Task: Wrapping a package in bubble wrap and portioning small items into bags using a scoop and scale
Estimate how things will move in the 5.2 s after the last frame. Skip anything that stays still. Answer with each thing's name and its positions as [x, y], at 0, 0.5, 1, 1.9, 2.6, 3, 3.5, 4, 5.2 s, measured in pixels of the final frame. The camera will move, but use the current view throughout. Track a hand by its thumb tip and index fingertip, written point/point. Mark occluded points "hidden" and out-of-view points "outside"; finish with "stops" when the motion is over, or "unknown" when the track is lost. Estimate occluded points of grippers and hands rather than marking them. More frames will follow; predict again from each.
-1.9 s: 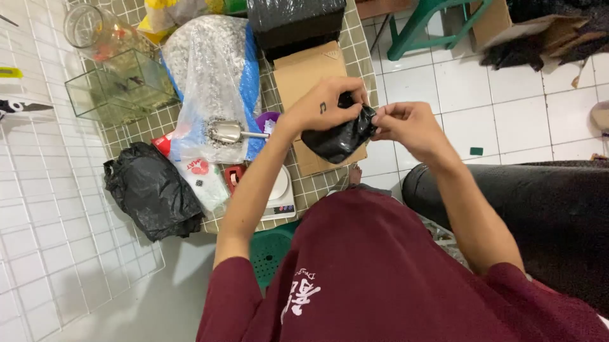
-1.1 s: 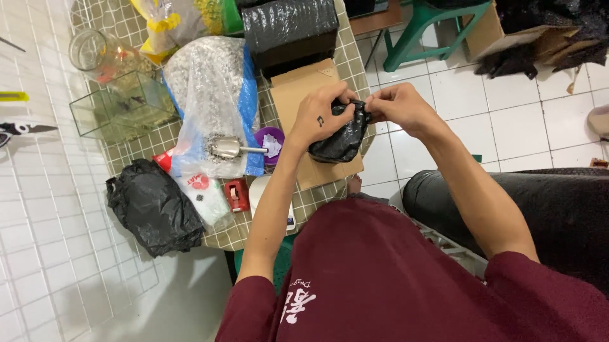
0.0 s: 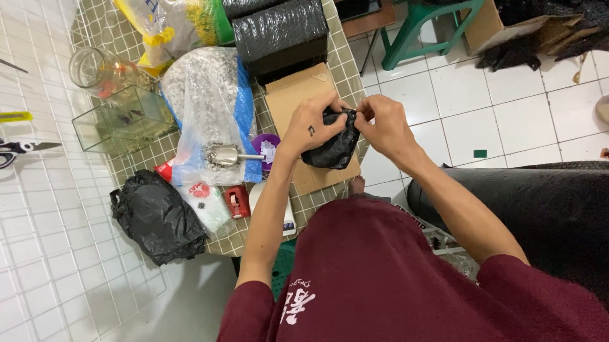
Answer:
small black plastic-wrapped package: [333, 140] [332, 139] [332, 140] [332, 138] [324, 139] [322, 140] [319, 142] [327, 136] [333, 139]
left hand: [346, 117]/[337, 114] [346, 113]/[356, 105] [347, 114]/[357, 107] [348, 134]/[350, 107] [351, 112]/[349, 105] [360, 120]/[357, 117] [357, 116]/[357, 119] [322, 120]/[309, 106] [329, 138]/[331, 114]
right hand: [356, 115]/[357, 113] [361, 126]/[354, 130] [356, 125]/[362, 128] [355, 141]/[353, 140] [343, 145]/[352, 141] [347, 147]/[350, 145] [338, 151]/[341, 145] [366, 117]/[371, 116] [323, 114]/[321, 108]

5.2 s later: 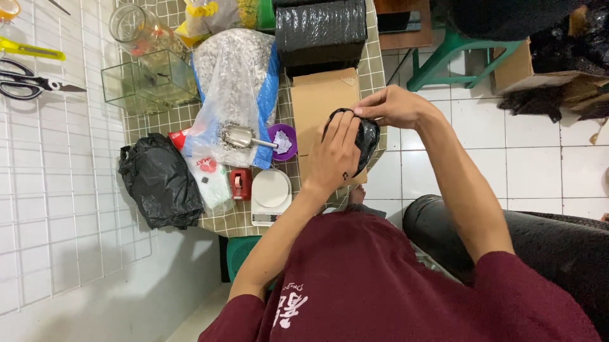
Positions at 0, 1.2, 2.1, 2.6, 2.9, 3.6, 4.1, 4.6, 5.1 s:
small black plastic-wrapped package: [354, 141] [352, 143] [352, 143] [344, 143] [343, 143] [343, 142] stops
left hand: [351, 139]/[358, 117] [345, 138]/[348, 112] [344, 136]/[349, 108] [335, 113]/[340, 95] [338, 113]/[345, 104] [337, 111]/[336, 98] [321, 137]/[322, 122] [362, 166]/[357, 160] [359, 166]/[357, 166]
right hand: [351, 114]/[349, 109] [355, 111]/[352, 104] [360, 117]/[357, 114] [356, 125]/[355, 119] [358, 123]/[354, 116] [359, 119]/[353, 108] [357, 120]/[349, 113] [370, 135]/[358, 121] [370, 144]/[365, 131]

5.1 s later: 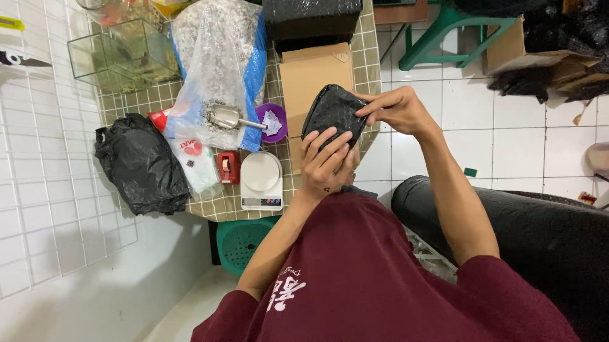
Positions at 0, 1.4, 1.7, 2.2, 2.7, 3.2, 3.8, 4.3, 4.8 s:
small black plastic-wrapped package: [335, 118] [335, 115] [326, 114] [321, 135] [323, 119] stops
left hand: [353, 148]/[351, 148] [348, 154]/[290, 121] [332, 143]/[286, 107] [283, 115]/[318, 118] [290, 117]/[321, 137] [297, 123]/[277, 101] [288, 114]/[288, 106] [285, 108]/[287, 110] [294, 105]/[283, 94]
right hand: [364, 124]/[359, 111] [353, 132]/[351, 104] [355, 119]/[359, 81] [353, 120]/[347, 104] [348, 108]/[344, 112] [342, 106]/[350, 86] [312, 127]/[306, 125] [309, 123]/[296, 116] [352, 94]/[344, 83]

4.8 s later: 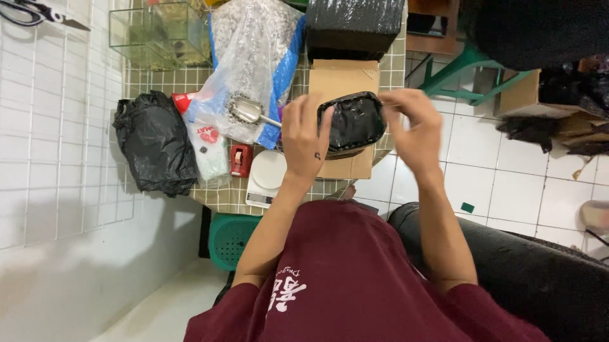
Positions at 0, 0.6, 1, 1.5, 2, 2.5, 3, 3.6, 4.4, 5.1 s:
small black plastic-wrapped package: [351, 123] [356, 125] [356, 125] [355, 125] [354, 129] [349, 131] [351, 132] [354, 137] [337, 128] [336, 125]
left hand: [330, 106]/[321, 95] [373, 128]/[380, 114] [372, 130]/[377, 116] [371, 129]/[376, 115] [377, 116]/[373, 113] [381, 120]/[376, 117] [384, 120]/[380, 116] [379, 115]/[382, 112] [340, 96]/[345, 99] [349, 87]/[352, 85]
right hand: [387, 106]/[382, 95] [384, 115]/[380, 118] [380, 115]/[380, 116] [383, 117]/[384, 117] [383, 117]/[382, 109] [384, 127]/[382, 129] [381, 133]/[385, 129] [378, 142]/[387, 126] [354, 102]/[359, 100] [358, 95]/[361, 97]

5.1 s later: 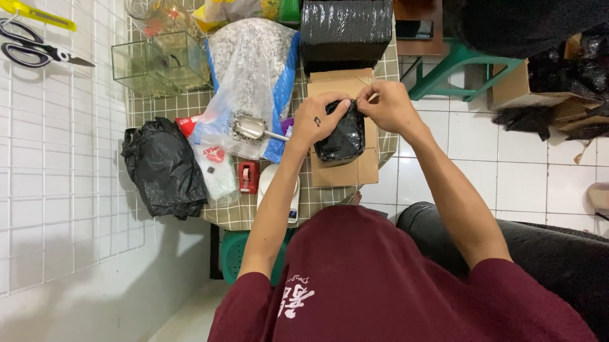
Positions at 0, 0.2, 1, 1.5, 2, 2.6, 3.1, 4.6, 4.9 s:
left hand: [350, 96]/[352, 94] [349, 96]/[354, 93] [354, 97]/[359, 93] [362, 112]/[366, 102] [361, 115]/[363, 110] [356, 104]/[357, 101] [348, 116]/[346, 113] [346, 119]/[347, 118] [350, 119]/[349, 117]
right hand: [358, 103]/[361, 105] [360, 103]/[363, 105] [364, 122]/[367, 125] [363, 122]/[364, 122] [365, 137]/[364, 137] [367, 129]/[364, 117] [357, 126]/[357, 112] [354, 126]/[353, 129] [353, 123]/[354, 130]

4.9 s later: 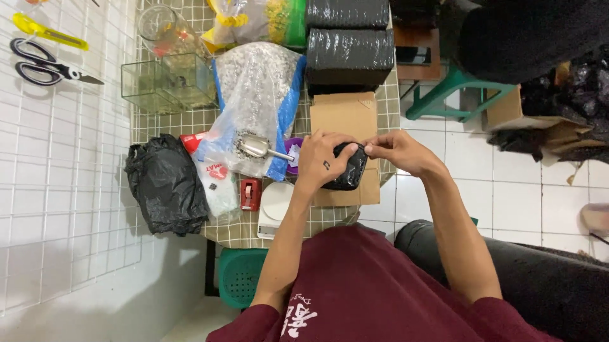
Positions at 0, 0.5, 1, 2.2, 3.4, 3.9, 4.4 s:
left hand: [358, 145]/[357, 142] [359, 145]/[358, 142] [365, 142]/[369, 141] [372, 157]/[373, 152] [355, 136]/[358, 129] [351, 133]/[353, 132] [354, 127]/[355, 131]
right hand: [361, 149]/[361, 155] [365, 150]/[369, 152] [369, 159]/[370, 157] [360, 169]/[367, 163] [364, 142]/[366, 142] [358, 141]/[363, 136] [361, 137]/[363, 138]

